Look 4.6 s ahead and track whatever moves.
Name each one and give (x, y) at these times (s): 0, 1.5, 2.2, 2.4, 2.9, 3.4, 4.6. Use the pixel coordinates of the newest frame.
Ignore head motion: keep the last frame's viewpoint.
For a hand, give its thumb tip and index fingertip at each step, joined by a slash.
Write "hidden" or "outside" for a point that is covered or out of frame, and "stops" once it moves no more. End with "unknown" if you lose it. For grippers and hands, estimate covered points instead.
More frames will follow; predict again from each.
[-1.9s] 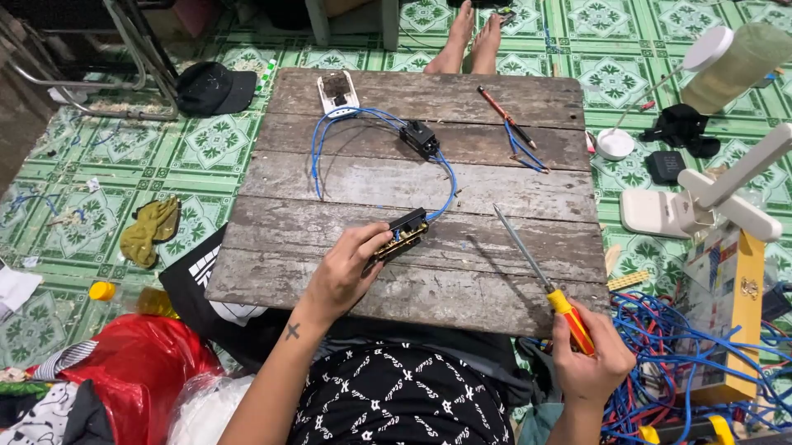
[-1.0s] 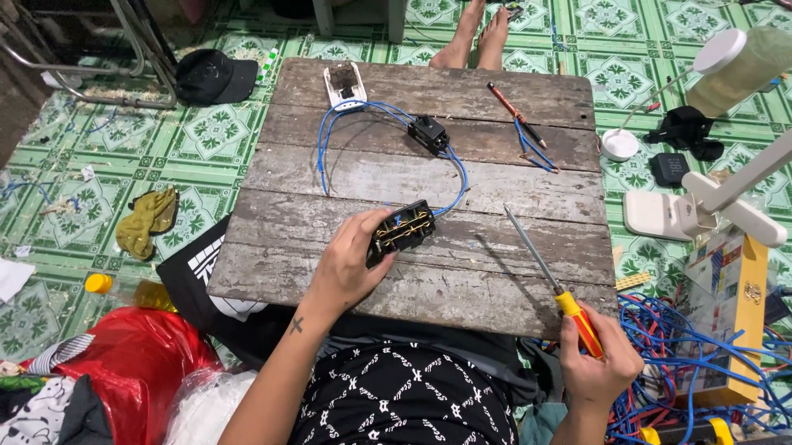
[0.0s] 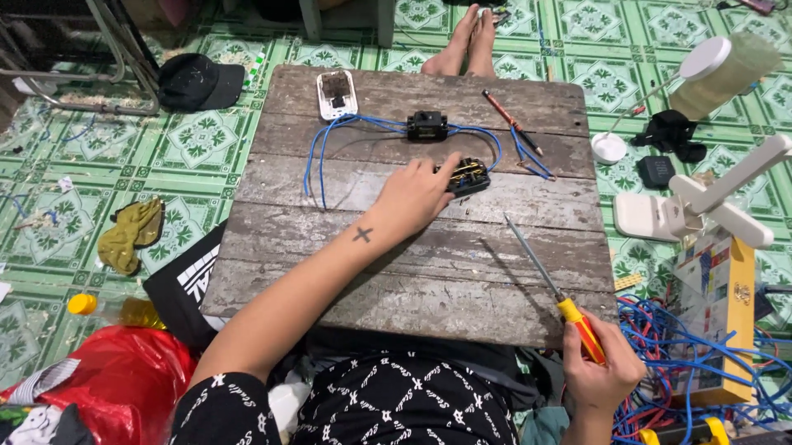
black outlet block with brass contacts: (459, 179) (492, 153) stops
small black switch with blue wires: (427, 126) (453, 115) (451, 105) stops
white socket plate with brown back: (337, 94) (337, 94) (337, 94) (337, 94) (336, 102) (354, 209) (379, 255)
screwdriver with red and yellow handle: (564, 303) (580, 298) (572, 301) (570, 295) (558, 264) (525, 247) (516, 250)
left hand: (450, 193)/(454, 151) (440, 141)/(447, 108) (420, 119)/(421, 95) (397, 89)/(387, 80) (341, 130)/(329, 107) (344, 260)/(345, 198) (373, 291)/(386, 236)
right hand: (571, 323)/(586, 311) (576, 327)/(591, 312) (577, 331)/(592, 317) (576, 327)/(591, 313) (571, 299)/(588, 288) (539, 265)/(541, 240) (487, 203)/(483, 198)

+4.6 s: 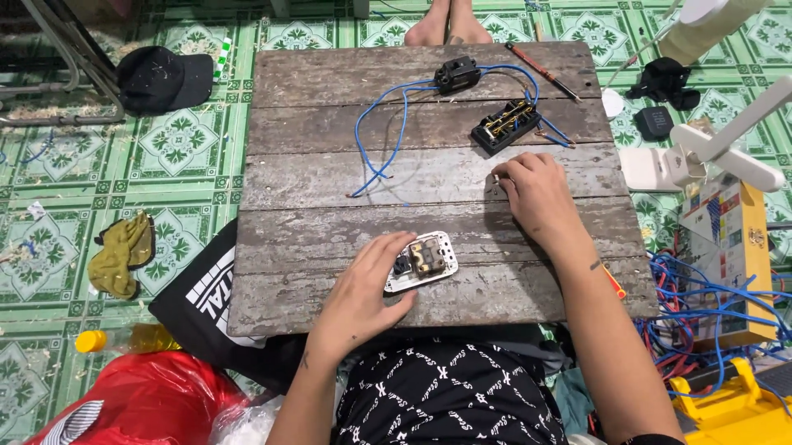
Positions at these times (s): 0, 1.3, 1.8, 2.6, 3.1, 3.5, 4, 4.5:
white socket plate with brown back: (420, 261) (445, 255) (435, 255) (419, 247) (416, 250) (423, 254) (434, 268) (455, 276)
screwdriver with red and yellow handle: (596, 265) (596, 265) (589, 243) (572, 243) stops
left hand: (406, 294)/(414, 234) (450, 286)/(462, 252) (436, 278)/(451, 239) (429, 268)/(433, 236) (428, 268)/(432, 236) (433, 271)/(429, 230) (460, 283)/(437, 230) (461, 284)/(450, 232)
right hand: (502, 181)/(497, 176) (579, 201)/(573, 196) (579, 241)/(572, 238) (529, 171)/(517, 162) (512, 171)/(499, 165) (536, 177)/(527, 167) (502, 247)/(497, 248) (484, 271)/(483, 271)

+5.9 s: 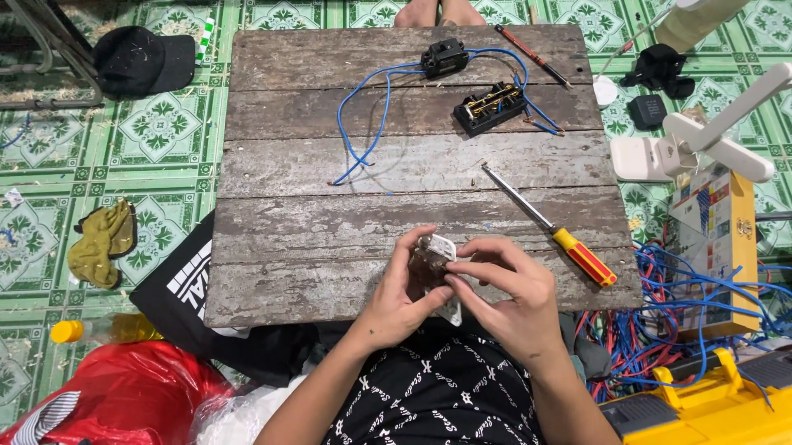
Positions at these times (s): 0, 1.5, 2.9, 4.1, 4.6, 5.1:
screwdriver with red and yellow handle: (558, 234) (647, 316) (595, 331) (607, 338) (598, 330) (600, 331)
left hand: (450, 295)/(434, 233) (444, 291)/(457, 246) (447, 290)/(457, 246) (444, 290)/(463, 238) stops
right hand: (451, 273)/(446, 265) (762, 363)/(743, 318) (669, 380)/(716, 340) (703, 390)/(707, 345) (671, 369)/(778, 360) (674, 365)/(784, 354)

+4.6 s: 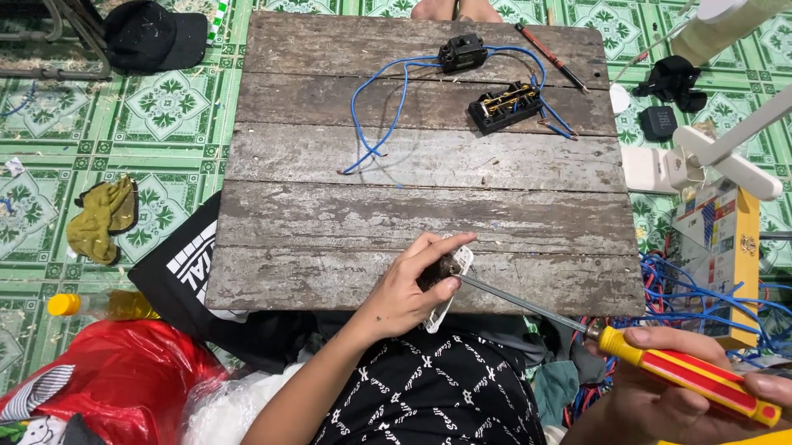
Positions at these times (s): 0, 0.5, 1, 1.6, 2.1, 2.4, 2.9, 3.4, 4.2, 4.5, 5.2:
screwdriver with red and yellow handle: (604, 337) (605, 338) (608, 336) (606, 337) (596, 350) (587, 352) (581, 358) (578, 357) (574, 358) stops
right hand: (675, 380)/(781, 378) (678, 376)/(788, 371) (701, 394)/(742, 349) (681, 371)/(787, 383) (676, 422)/(638, 353) (671, 419)/(679, 387) (697, 427)/(700, 403) (728, 435)/(710, 421) (710, 432)/(705, 410) (722, 439)/(692, 420) (728, 441)/(706, 415)

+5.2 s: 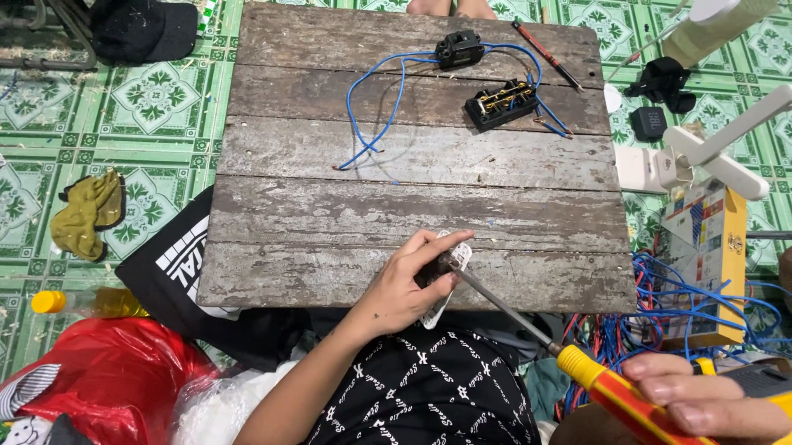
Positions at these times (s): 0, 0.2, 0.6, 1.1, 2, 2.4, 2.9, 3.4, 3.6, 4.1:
screwdriver with red and yellow handle: (564, 356) (563, 352) (564, 353) (567, 348) (564, 352) (570, 342) (560, 347) (564, 342) (569, 344) (572, 340)
right hand: (716, 436)/(695, 412) (705, 436)/(690, 411) (678, 428)/(678, 406) (730, 432)/(732, 395) (684, 424)/(678, 399) (730, 428)/(716, 391) (637, 429)/(679, 394) (706, 429)/(684, 404) (652, 432)/(697, 390) (645, 406)/(684, 383)

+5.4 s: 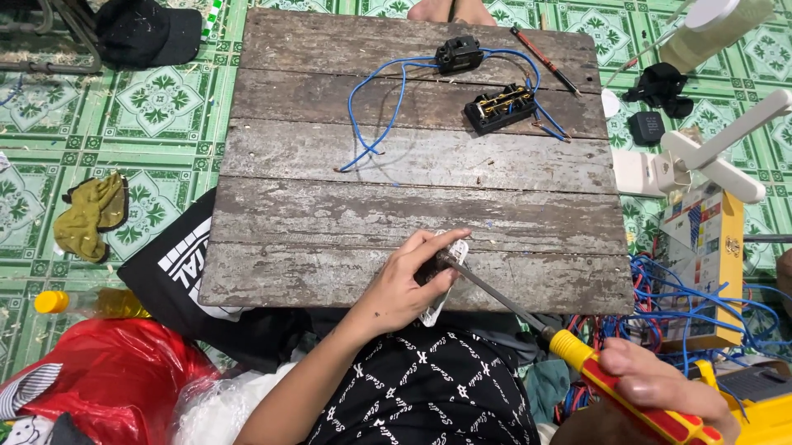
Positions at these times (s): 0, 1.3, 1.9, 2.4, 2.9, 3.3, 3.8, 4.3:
white socket plate with brown back: (442, 273) (444, 276) (438, 270) (432, 267) (433, 256) stops
screwdriver with red and yellow handle: (557, 341) (523, 215) (492, 214) (484, 205) stops
left hand: (456, 275)/(467, 232) (462, 284)/(469, 239) (452, 266)/(455, 225) (429, 261)/(450, 220) (428, 257)/(437, 206) (427, 254)/(432, 206) (422, 250)/(430, 201) (419, 274)/(439, 204)
right hand: (660, 419)/(642, 385) (564, 247)/(595, 241) (502, 201)/(505, 192) (482, 184)/(488, 183) (456, 276)/(455, 260) (444, 274)/(443, 260) (481, 254)/(477, 234) (503, 223)/(512, 206)

